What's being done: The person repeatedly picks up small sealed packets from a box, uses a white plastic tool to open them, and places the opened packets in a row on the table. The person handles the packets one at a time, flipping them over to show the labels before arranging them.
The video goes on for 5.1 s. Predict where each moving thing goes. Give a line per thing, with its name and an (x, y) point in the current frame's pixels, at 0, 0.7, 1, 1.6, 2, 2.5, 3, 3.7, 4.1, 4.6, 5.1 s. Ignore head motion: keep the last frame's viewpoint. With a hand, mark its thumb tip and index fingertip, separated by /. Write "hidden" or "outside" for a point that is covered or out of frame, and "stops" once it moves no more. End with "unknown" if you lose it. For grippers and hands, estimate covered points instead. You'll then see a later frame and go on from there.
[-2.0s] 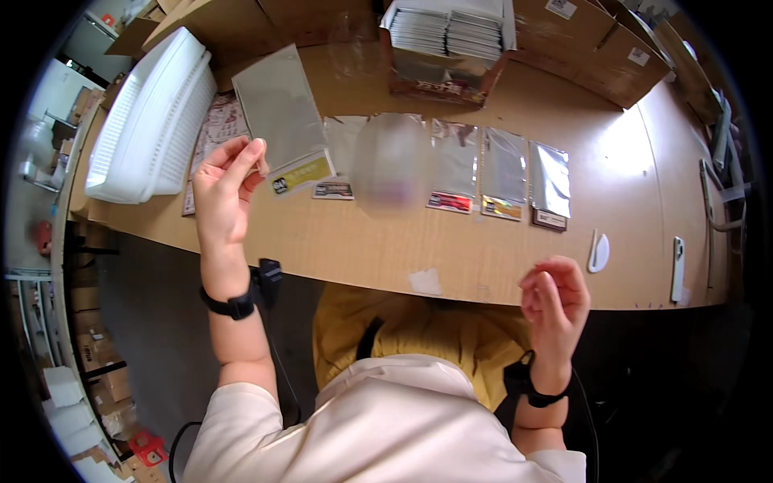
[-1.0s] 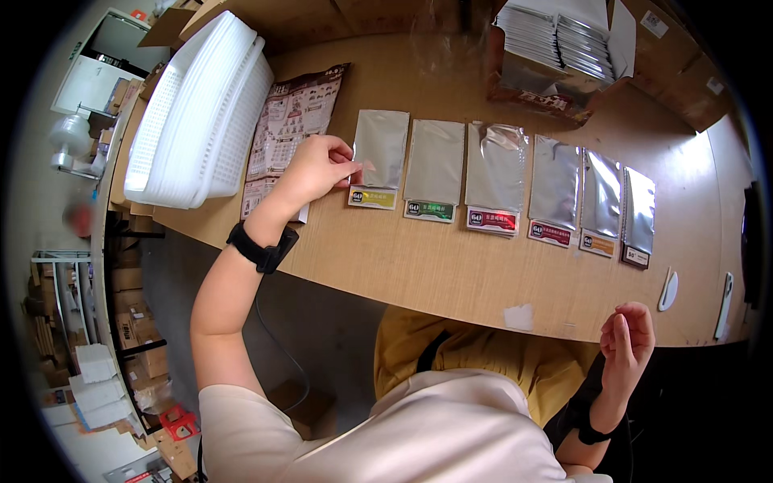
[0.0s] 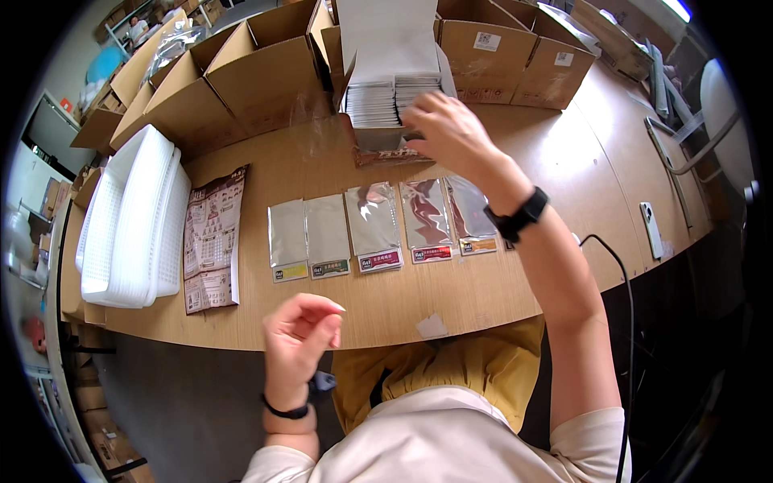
white plastic letter opener: (572, 250) (572, 250) (572, 250) (572, 251) (587, 241) (496, 294) (436, 334) (437, 335) stops
silver foil packet with dark purple 120 card: hidden (414, 236) (424, 301) (338, 264) (331, 268) (349, 282) (348, 286) stops
left hand: (338, 315)/(336, 310) (335, 297)/(373, 277) (410, 308)/(408, 282) (334, 280)/(332, 270) (339, 284)/(335, 277) (350, 289)/(337, 270) (357, 296)/(339, 275) stops
right hand: (414, 139)/(411, 118) (484, 283)/(468, 260) (518, 302)/(523, 279) (569, 258)/(580, 243) (592, 243)/(596, 234) (507, 294)/(509, 271) (451, 332)/(451, 313) (451, 332)/(451, 314) stops

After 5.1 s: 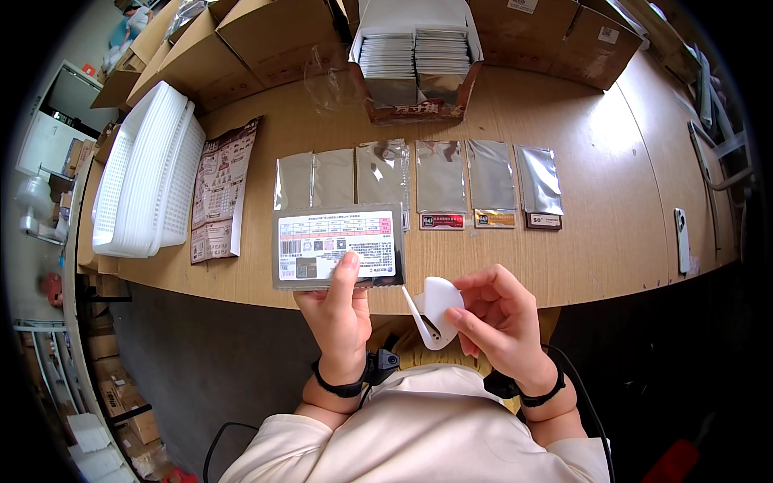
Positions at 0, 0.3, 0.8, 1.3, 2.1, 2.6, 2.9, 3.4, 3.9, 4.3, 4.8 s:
white plastic letter opener: (437, 313) (436, 312) (436, 311) (522, 232) (608, 246) stops
silver foil packet with dark purple 120 card: (337, 246) (336, 246) (340, 248) (404, 267) (407, 247) (421, 255) (415, 247) (421, 254) (412, 236) (417, 248) (405, 257)
left hand: (345, 260)/(329, 235) (344, 258)/(328, 233) (350, 260)/(334, 231) (410, 283)/(387, 249) (420, 269)/(374, 197) (423, 272)/(392, 201) (424, 270)/(391, 206) (431, 279)/(397, 217) (406, 255)/(383, 221) (344, 236)/(374, 203) (404, 253)/(383, 246)
right hand: (455, 312)/(457, 291) (454, 311)/(457, 290) (454, 311)/(456, 290) (534, 240)/(542, 212) (487, 293)/(483, 268) (483, 285)/(485, 268) (476, 286)/(475, 279) (481, 280)/(489, 273) (478, 290)/(486, 294) (493, 304)/(498, 312) (491, 301)/(496, 293)

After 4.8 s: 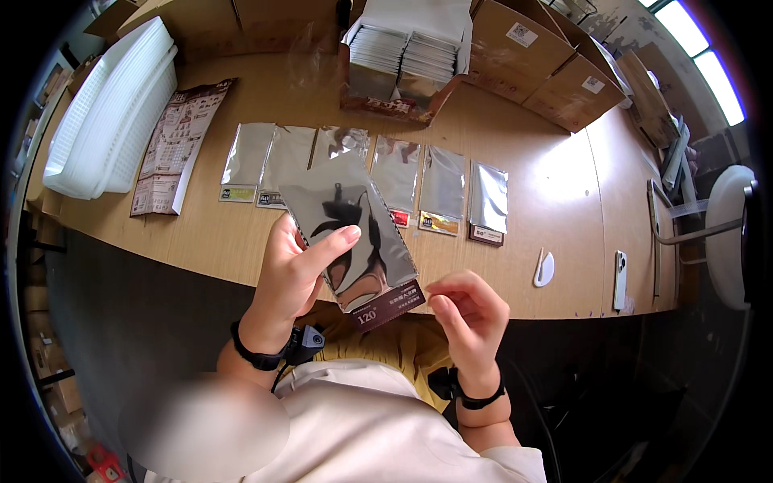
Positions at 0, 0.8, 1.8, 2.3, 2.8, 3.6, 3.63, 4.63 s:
silver foil packet with dark purple 120 card: (350, 239) (364, 234) (379, 251) (641, 202) (491, 130) (490, 134) (488, 132) (502, 129)
left hand: (351, 234)/(330, 224) (349, 218)/(342, 190) (358, 276)/(349, 255) (401, 267)/(396, 227) (357, 243)/(357, 224) (353, 232)/(352, 213) (351, 232)/(350, 213) (354, 216)/(372, 198)
right hand: (429, 297)/(435, 290) (426, 297)/(424, 300) (425, 299)/(419, 290) (631, 230)/(628, 226) (503, 141)/(507, 145) (499, 144)/(507, 141) (503, 140)/(510, 136) (448, 220)/(444, 199)

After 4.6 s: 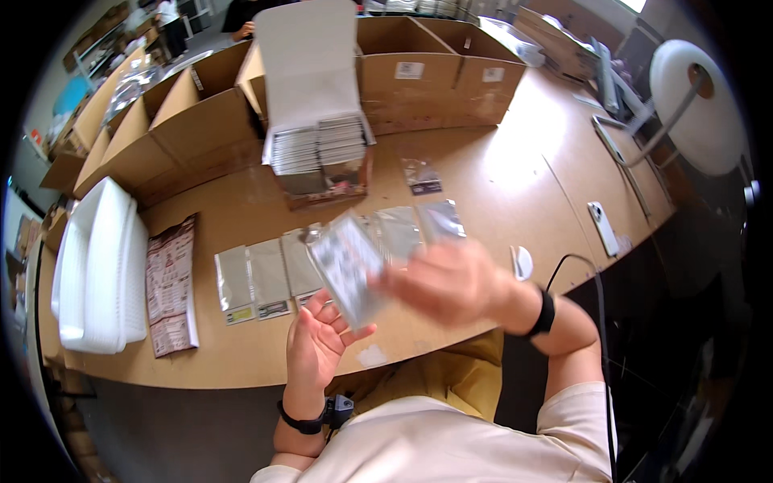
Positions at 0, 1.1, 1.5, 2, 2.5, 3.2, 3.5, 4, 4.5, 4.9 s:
white plastic letter opener: (522, 262) (526, 246) (403, 359) (395, 357) (397, 357) (523, 257) (513, 267) stops
silver foil packet with bronze 80 card: (350, 268) (340, 291) (314, 302) (302, 310) (304, 310) (338, 311) (338, 307) (343, 311) (349, 307) (352, 306)
left hand: (329, 307)/(339, 285) (329, 300)/(332, 285) (313, 313)/(309, 294) (307, 324)/(299, 304) (306, 324)/(299, 305) (324, 324)/(328, 306) (334, 321)/(332, 309) (344, 336)/(342, 320) (349, 332)/(349, 316) (358, 333)/(353, 315)
right hand: (397, 282)/(385, 270) (523, 252)/(527, 242) (410, 365)/(404, 344) (401, 363)/(395, 343) (403, 362)/(397, 344) (520, 255)/(526, 240) (512, 259)/(520, 242) (408, 327)/(403, 326) (408, 327)/(406, 320) (412, 326)/(415, 328)

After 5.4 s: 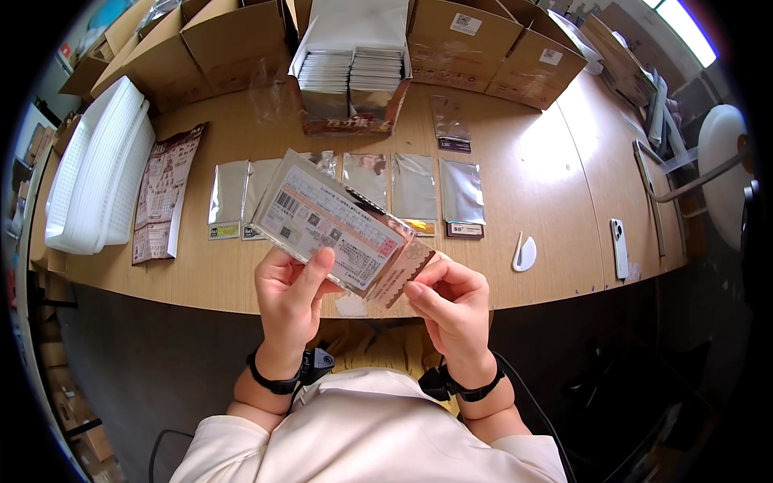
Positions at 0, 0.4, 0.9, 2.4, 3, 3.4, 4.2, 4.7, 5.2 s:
white plastic letter opener: (524, 252) (524, 252) (524, 252) (524, 252) (524, 252) (524, 252) (524, 252) (523, 252) (498, 249)
silver foil packet with bronze 80 card: (339, 228) (339, 252) (338, 244) (502, 122) (492, 132) stops
silver foil packet with red 60 card: hidden hidden hidden hidden hidden hidden (357, 248) (350, 213) (326, 219)
left hand: (322, 255)/(323, 230) (277, 249)/(313, 217) (333, 259)/(324, 228) (337, 239)/(327, 200) (297, 225)/(289, 196) (262, 226)/(259, 214) (337, 248)/(336, 231) (336, 231)/(336, 214) (316, 232)/(316, 225)
right hand: (407, 288)/(414, 289) (404, 308)/(400, 312) (415, 299)/(417, 300) (515, 135)/(519, 134) (500, 132)/(510, 127) (340, 99)/(341, 90) (472, 273)/(489, 244) (514, 262)/(535, 246) (493, 274)/(511, 231)

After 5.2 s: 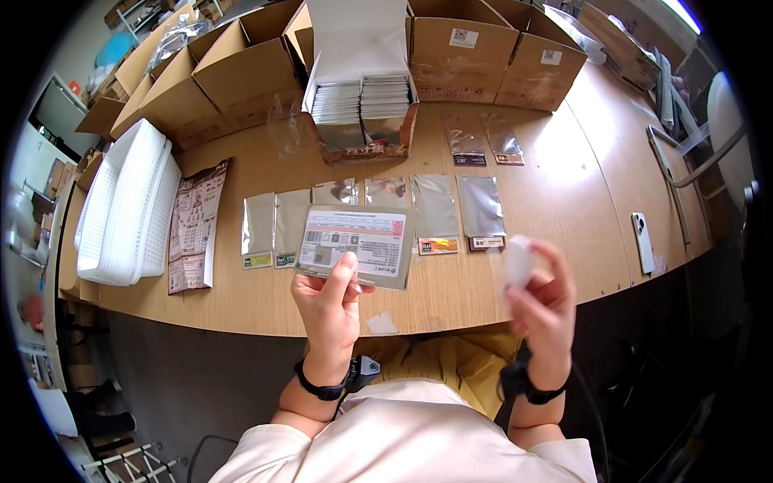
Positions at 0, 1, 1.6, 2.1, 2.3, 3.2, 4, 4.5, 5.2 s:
white plastic letter opener: (518, 262) (455, 268) (559, 261) (549, 267) stops
silver foil packet with red 60 card: (354, 246) (366, 282) (342, 264) (366, 270) (365, 273) (364, 276) (357, 283) (369, 279) (371, 250)
left hand: (346, 259)/(345, 252) (373, 299)/(362, 281) (329, 266)/(334, 224) (368, 292)/(331, 230) (360, 293)/(334, 234) (340, 288)/(320, 242) (349, 267)/(377, 220) (366, 264)/(397, 228) (343, 283)/(342, 279)
right hand: (515, 286)/(530, 243) (471, 285)/(480, 255) (565, 265)/(576, 254) (433, 281)/(438, 256) (433, 286)/(440, 266) (436, 304)/(441, 308) (455, 327)/(454, 322) (438, 332)/(437, 327) (420, 313)/(417, 308)

